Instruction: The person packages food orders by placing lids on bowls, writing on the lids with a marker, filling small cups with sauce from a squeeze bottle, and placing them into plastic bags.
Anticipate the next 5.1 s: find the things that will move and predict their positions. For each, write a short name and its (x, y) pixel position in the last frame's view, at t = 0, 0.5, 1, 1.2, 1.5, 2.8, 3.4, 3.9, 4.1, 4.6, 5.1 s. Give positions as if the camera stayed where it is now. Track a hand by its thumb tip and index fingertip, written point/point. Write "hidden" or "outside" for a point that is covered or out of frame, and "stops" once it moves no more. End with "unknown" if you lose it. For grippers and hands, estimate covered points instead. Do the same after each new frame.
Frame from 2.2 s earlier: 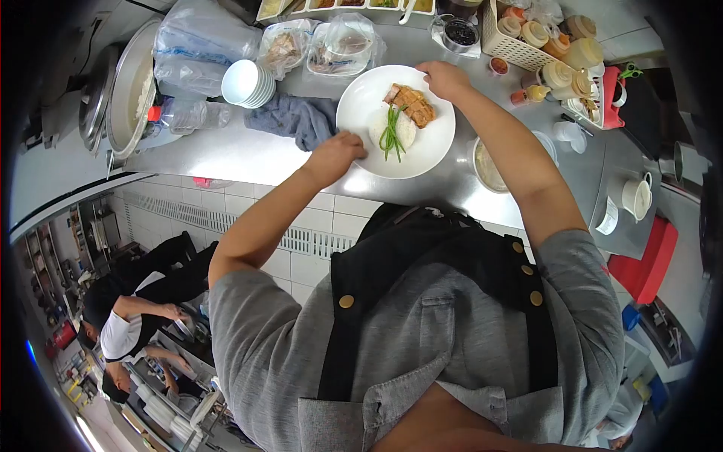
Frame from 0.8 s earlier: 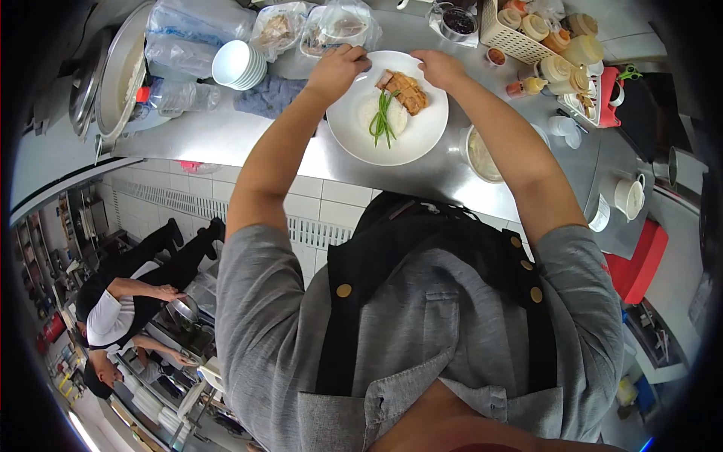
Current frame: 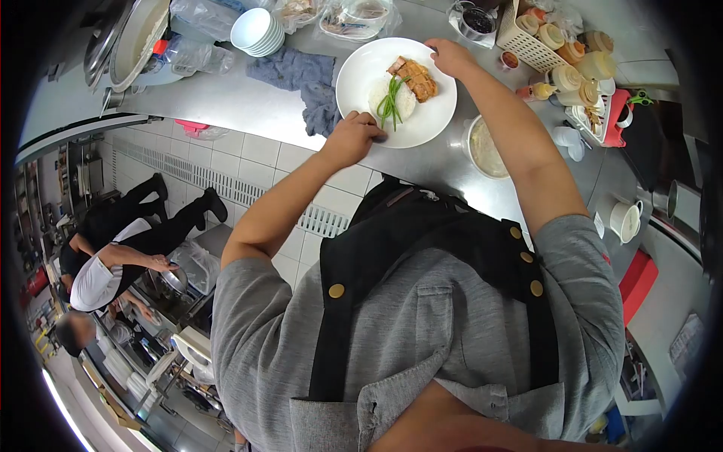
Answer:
blue-gray cloth: (321, 111) (325, 118) (349, 148) (357, 153) (309, 123) (293, 83) stops
squeeze bottle of dark sauce: (580, 94) (580, 94) (580, 94) (580, 94) (580, 94) (601, 92) (331, 85) (328, 72) (329, 71) (341, 63) (582, 62)
left hand: (366, 136)/(378, 129) (379, 138)/(376, 129) (413, 146)/(419, 135) (405, 168)/(420, 162) (278, 85)/(280, 71) (419, 48)/(419, 11) (328, 96)/(346, 71) (338, 77)/(361, 68) (338, 76)/(360, 67) (347, 83)/(360, 49) (605, 101)/(600, 46)

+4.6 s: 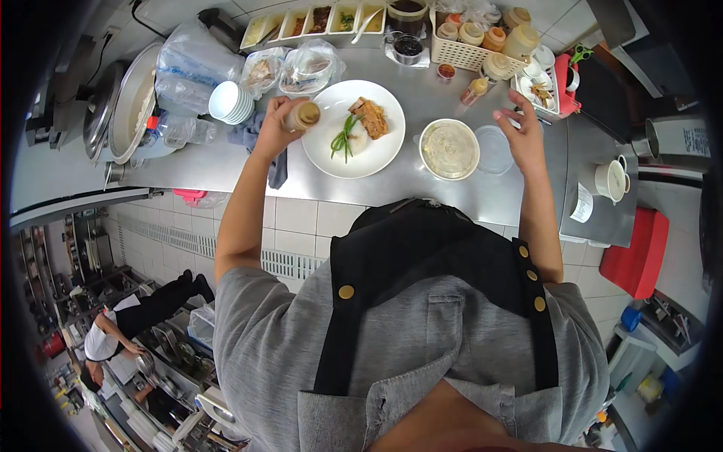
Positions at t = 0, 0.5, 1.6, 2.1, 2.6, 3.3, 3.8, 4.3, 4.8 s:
white plate of rice, meat and greens: (354, 129) (354, 129) (354, 129) (351, 134) (394, 168) (604, 240) (623, 240) (618, 239) (638, 211)
squeeze bottle of dark sauce: (299, 116) (493, 42) (513, 83) stops
left hand: (305, 131)/(308, 100) (514, 63)/(491, 17) (343, 214)/(355, 227) (286, 279)/(302, 262) (261, 185)/(266, 175) unknown
right hand: (494, 114)/(510, 93) (576, 169)/(592, 158) (392, 193)/(389, 189) (377, 162)/(378, 143) (445, 215)/(443, 179) (586, 289)/(595, 271) (600, 285)/(610, 273) (596, 281)/(603, 273) (629, 249)/(630, 241)

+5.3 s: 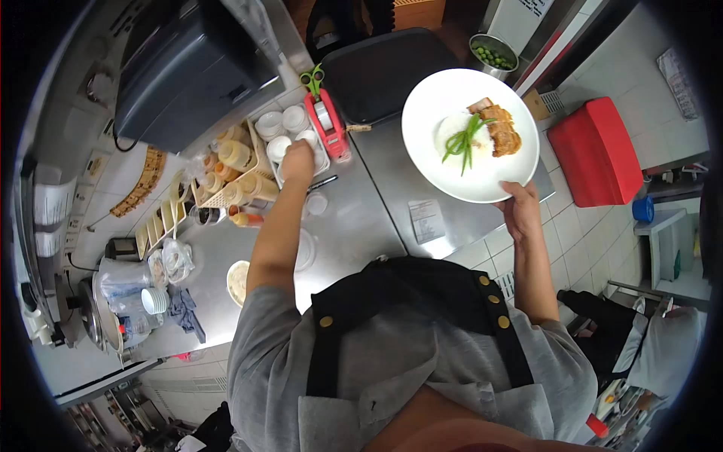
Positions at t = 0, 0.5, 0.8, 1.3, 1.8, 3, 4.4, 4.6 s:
white plate of rice, meat and greens: (470, 136) (421, 81) (407, 73) (399, 71) (398, 72) (390, 66) stops
wooden clothespin: hidden (349, 88) (352, 83) (357, 84) (357, 83) (350, 72) stops
printed order ticket: (47, 244) (47, 244) (47, 244) (47, 244) (47, 244) (47, 244) (344, 271) (344, 270)
left hand: (308, 149)/(306, 147) (334, 70)/(326, 74) (352, 76)/(338, 81) (375, 137)/(375, 134) (368, 138)/(364, 134) (51, 294)/(62, 229) (341, 293)/(344, 273) (337, 290)/(341, 271)
right hand: (504, 181)/(503, 164) (449, 119)/(452, 108) (435, 102)/(438, 94) (420, 90)/(420, 84) (423, 87)/(441, 84) (334, 162)/(354, 124) (353, 280)/(342, 253) (353, 280)/(342, 254)

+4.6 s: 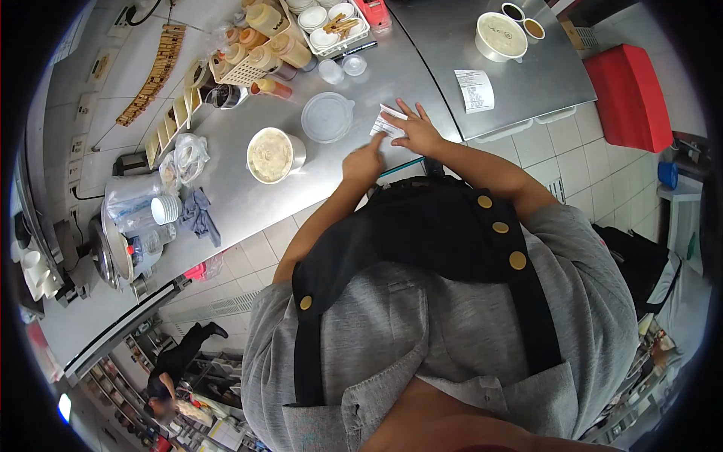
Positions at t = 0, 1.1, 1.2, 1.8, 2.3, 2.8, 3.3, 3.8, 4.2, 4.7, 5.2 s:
lidded paper bowl of food: (273, 155) (273, 155) (273, 155) (269, 152) (291, 140) (296, 140) stops
black marker: (358, 50) (358, 50) (358, 50) (358, 50) (358, 50) (358, 50) (358, 50) (357, 50) (365, 70) (281, 144) (243, 136)
black marker cap: hidden hidden hidden hidden hidden hidden hidden hidden hidden (320, 148) (329, 113)
left hand: (376, 155)/(382, 134) (52, 118)/(44, 121) unknown
right hand: (394, 146)/(383, 115) (395, 96)/(384, 66) (389, 95)/(378, 66) (383, 43)/(385, 45) (370, 46)/(373, 45) (383, 15)/(375, 12) (387, 17)/(380, 16) (375, 51)/(373, 43) (364, 83)/(366, 66) (318, 164)/(329, 159) (311, 126)/(329, 123)

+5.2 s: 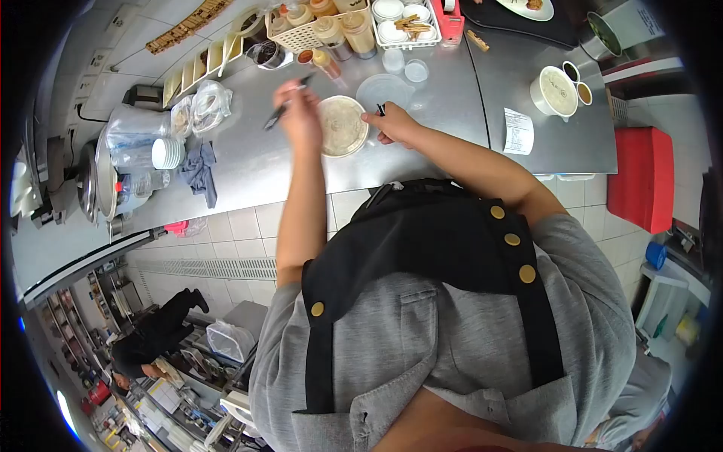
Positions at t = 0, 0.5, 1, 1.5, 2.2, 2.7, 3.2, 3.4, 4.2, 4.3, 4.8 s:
black marker: (288, 103) (279, 118) (273, 136) (270, 139) (268, 134) (295, 129) (303, 130) (305, 129) (305, 131) (310, 130) (314, 130)
left hand: (292, 86)/(296, 84) (287, 102)/(284, 102) (276, 114)/(283, 127) (272, 119)/(278, 130) (265, 118)/(271, 126) (308, 118)/(303, 130) (315, 119)/(309, 132) (316, 120)/(310, 131) (319, 117)/(313, 130) (322, 119)/(315, 131) (327, 121)/(319, 130)

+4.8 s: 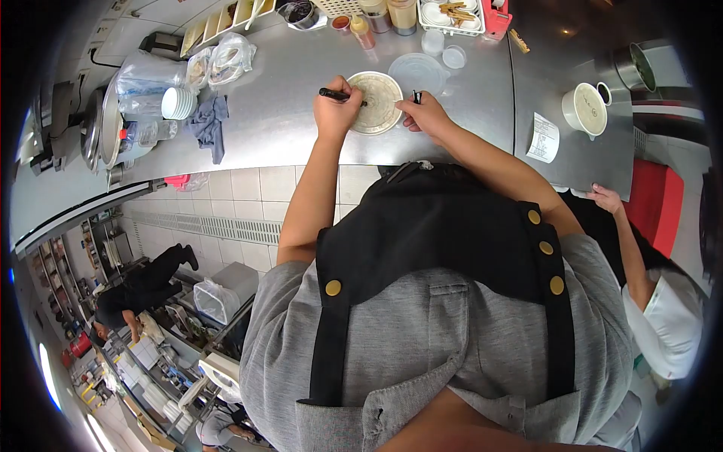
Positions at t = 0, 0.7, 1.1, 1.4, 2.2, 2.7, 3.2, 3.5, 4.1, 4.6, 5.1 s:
black marker: (341, 96) (345, 98) (351, 93) (352, 93) (357, 94) (361, 93) (367, 88) (367, 86) (417, 91) (402, 76) (338, 70)
black marker cap: (417, 97) (417, 97) (422, 97) (423, 97) (424, 98) (426, 98) (427, 98) (425, 95) (424, 81) (423, 67) hidden
left hand: (358, 89)/(348, 97) (361, 89)/(351, 98) (368, 85)/(358, 93) (368, 85)/(358, 95) (374, 87)/(362, 97) (381, 88)/(368, 94) (389, 84)/(375, 90) (390, 83)/(374, 89) (448, 90)/(426, 92) (425, 62)/(410, 71) (331, 85)/(332, 65)
right hand: (395, 102)/(405, 104) (395, 103)/(407, 103) (396, 103)/(411, 102) (396, 103)/(412, 103) (396, 104)/(414, 101) (396, 105)/(416, 101) (397, 105)/(418, 101) (407, 104)/(419, 104) (429, 108)/(425, 96) (415, 79)/(426, 59) (397, 119)/(397, 99)

